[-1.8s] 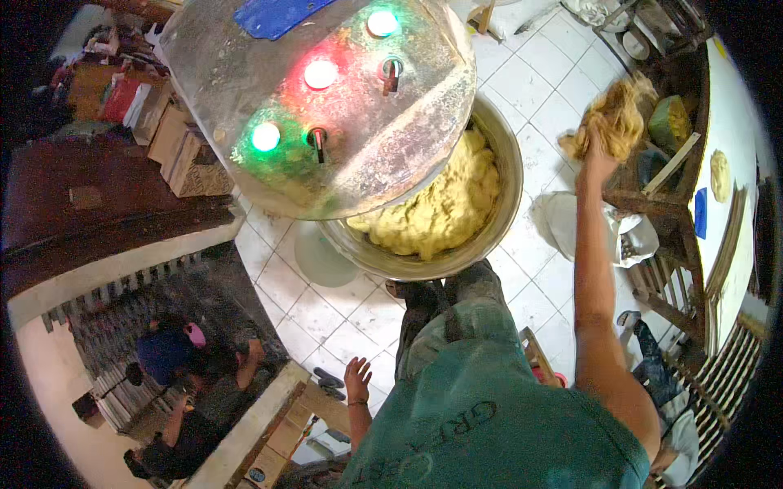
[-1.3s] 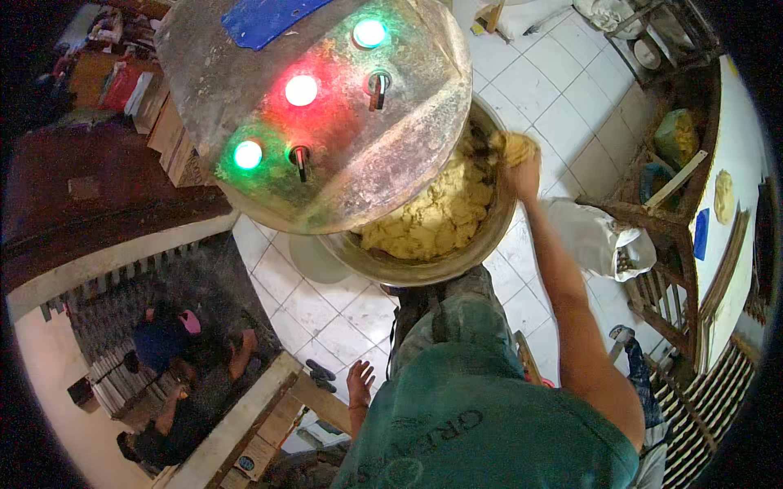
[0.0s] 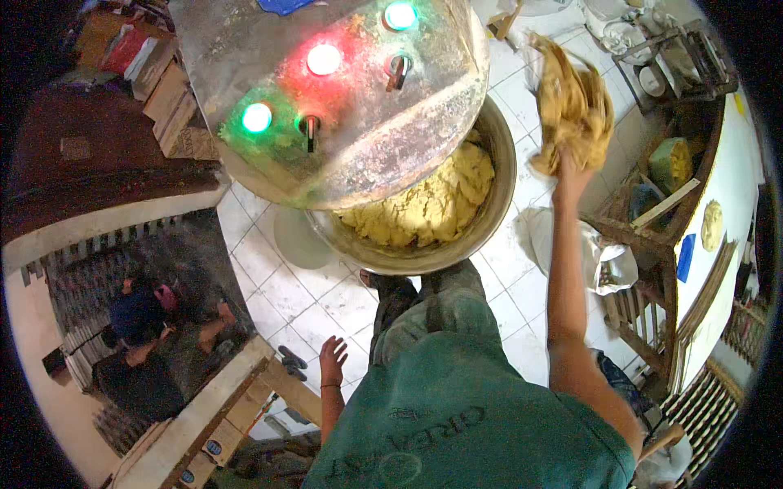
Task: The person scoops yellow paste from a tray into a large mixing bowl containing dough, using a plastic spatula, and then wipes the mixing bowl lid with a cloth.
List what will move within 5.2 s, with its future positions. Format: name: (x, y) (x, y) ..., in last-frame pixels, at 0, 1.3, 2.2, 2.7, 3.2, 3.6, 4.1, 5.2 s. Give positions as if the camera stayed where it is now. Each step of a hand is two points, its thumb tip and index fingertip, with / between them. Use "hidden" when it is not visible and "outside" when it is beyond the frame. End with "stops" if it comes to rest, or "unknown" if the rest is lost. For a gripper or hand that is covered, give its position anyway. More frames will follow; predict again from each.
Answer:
yellow cloth: (573, 108) (505, 203) (499, 185) (562, 106) (494, 175) (546, 40) hidden outside
left hand: (332, 344)/(334, 337) (330, 348)/(331, 342) (329, 347)/(329, 342) (329, 344)/(330, 338) (341, 354)/(343, 349) (358, 348)/(360, 343) (371, 335)/(372, 329) (362, 331)/(365, 328)
right hand: (563, 146)/(577, 140) (501, 208)/(507, 192) (496, 191)/(501, 171) (572, 138)/(581, 130) (503, 170)/(506, 163) (552, 19)/(552, 14) unknown

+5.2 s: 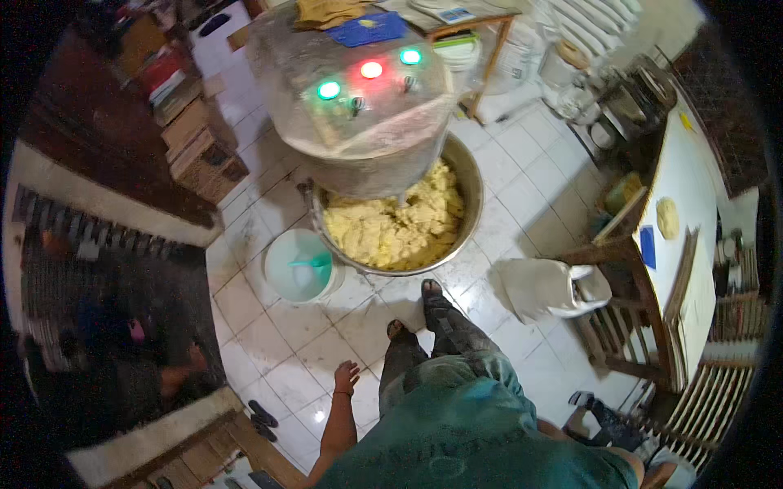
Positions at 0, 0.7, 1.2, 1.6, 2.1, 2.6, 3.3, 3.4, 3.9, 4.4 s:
blue plastic scraper: (647, 247) (647, 247) (640, 241) (636, 217) (447, 207) (430, 264) (441, 255) (453, 240) (425, 266) hidden
left hand: (348, 361)/(350, 361) (391, 312)/(391, 312) (426, 307)/(426, 309) (441, 288)/(442, 298) (371, 325)/(375, 331) (403, 415)/(409, 419) (399, 404)/(405, 403) (405, 404)/(411, 405) (428, 386)/(433, 382) (449, 369)/(454, 372)
right hand: (508, 372)/(506, 376) (605, 274)/(617, 267) (630, 253)/(635, 241) (635, 232)/(640, 226) (466, 209)/(462, 196) (408, 268)/(405, 263) (421, 259)/(414, 260) (426, 253)/(418, 254) (421, 261)/(415, 263) (454, 239)/(449, 240)

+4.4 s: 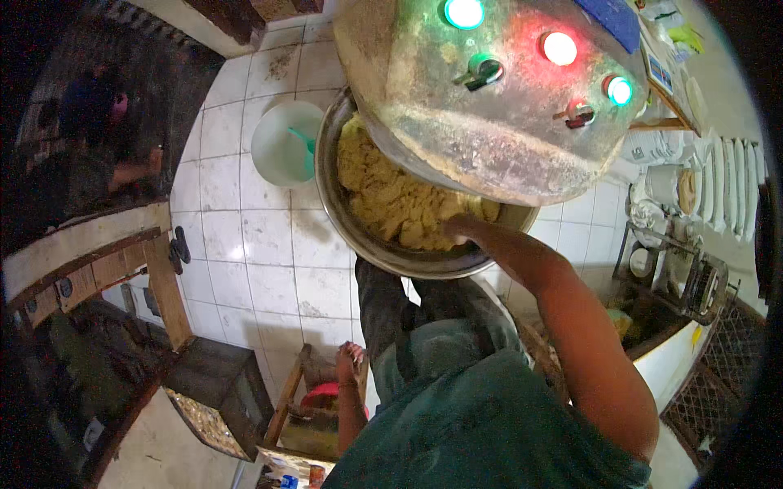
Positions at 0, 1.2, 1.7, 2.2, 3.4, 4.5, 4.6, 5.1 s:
blue plastic scraper: hidden (518, 219) (463, 234) (447, 260) (392, 203) (588, 392) (591, 409) (582, 402)
left hand: (346, 342)/(348, 349) (355, 341)/(358, 338) (341, 341)/(346, 341) (331, 337)/(339, 336) (234, 303)/(238, 305) (345, 264)/(344, 260) (376, 259)/(374, 258) (461, 259)/(455, 259)
right hand: (448, 245)/(444, 238) (472, 242)/(473, 237) (438, 244)/(444, 242) (451, 241)/(453, 237) (405, 197)/(416, 202) (565, 396)/(576, 394) (567, 409)/(581, 408) (589, 401)/(597, 409)

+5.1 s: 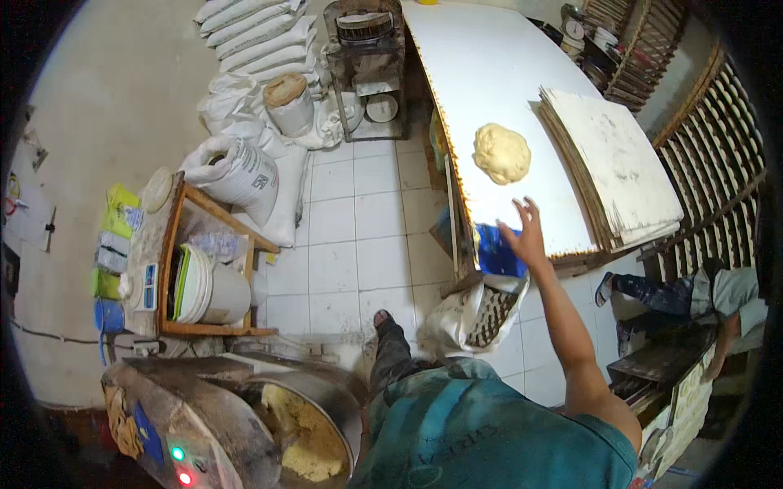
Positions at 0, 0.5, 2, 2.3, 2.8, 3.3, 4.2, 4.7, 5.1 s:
left hand: (367, 394)/(373, 393) (341, 337)/(343, 340) (269, 234)/(271, 239) (241, 261)/(245, 267) (182, 275)/(168, 291) (181, 294)/(166, 307) (170, 271)/(148, 274) (165, 286)/(145, 295) (161, 281)/(139, 297)
right hand: (504, 226)/(516, 202) (521, 182)/(525, 166) (321, 131)/(326, 137) (291, 196)/(295, 198) (269, 219)/(275, 223) (301, 209)/(306, 212) (293, 212)/(298, 216) stops

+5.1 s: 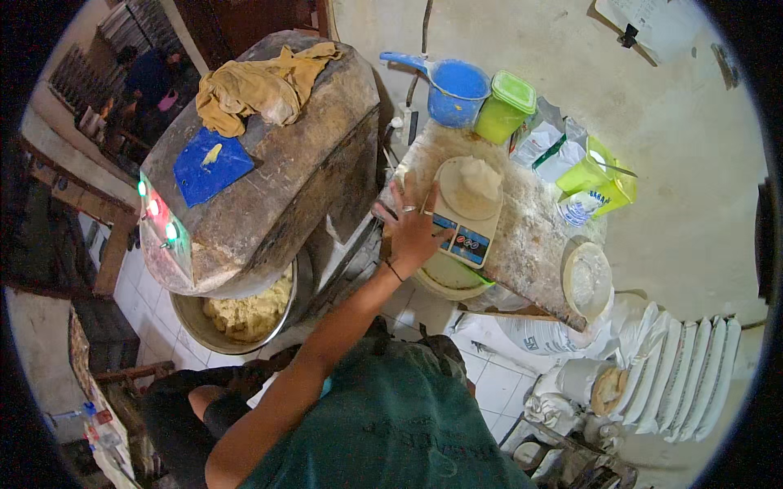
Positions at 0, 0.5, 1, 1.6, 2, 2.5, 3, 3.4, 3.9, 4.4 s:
left hand: (447, 231)/(434, 182) (440, 227)/(431, 188) (378, 322)/(377, 308) (376, 322)/(382, 317) (355, 364)/(359, 357) (381, 419)/(379, 415) (384, 423)/(379, 419) (360, 422)/(361, 419) (311, 413)/(316, 410) (326, 425)/(331, 423)
right hand: (470, 381)/(465, 381) (469, 382)/(464, 382) (472, 373)/(468, 373) (472, 347)/(467, 348) (465, 329)/(460, 330) (492, 325)/(483, 326) (481, 364)/(476, 366) (473, 356)/(468, 354) (442, 390)/(442, 388) (434, 419)/(432, 419)

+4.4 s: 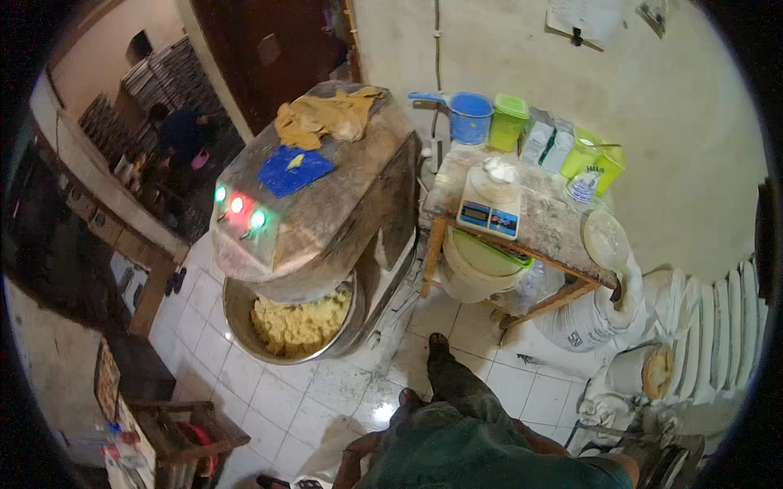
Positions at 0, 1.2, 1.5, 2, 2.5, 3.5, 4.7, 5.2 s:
small clear plastic cup of white paste: (499, 172) (499, 172) (500, 179) (471, 216) (356, 317) (273, 331) (169, 318) (157, 325)
left hand: (382, 439)/(387, 438) (465, 228)/(459, 219) (474, 213)/(468, 205) (458, 236)/(460, 229) (353, 337)/(356, 337) (269, 460)/(276, 460) (182, 304)/(190, 312) (163, 318)/(174, 318)
right hand: (494, 414)/(491, 418) (488, 195)/(521, 164) (491, 197)/(526, 163) (464, 240)/(499, 184) (361, 331)/(363, 300) (277, 334)/(284, 318) (163, 334)/(178, 311) (183, 353)/(169, 322)

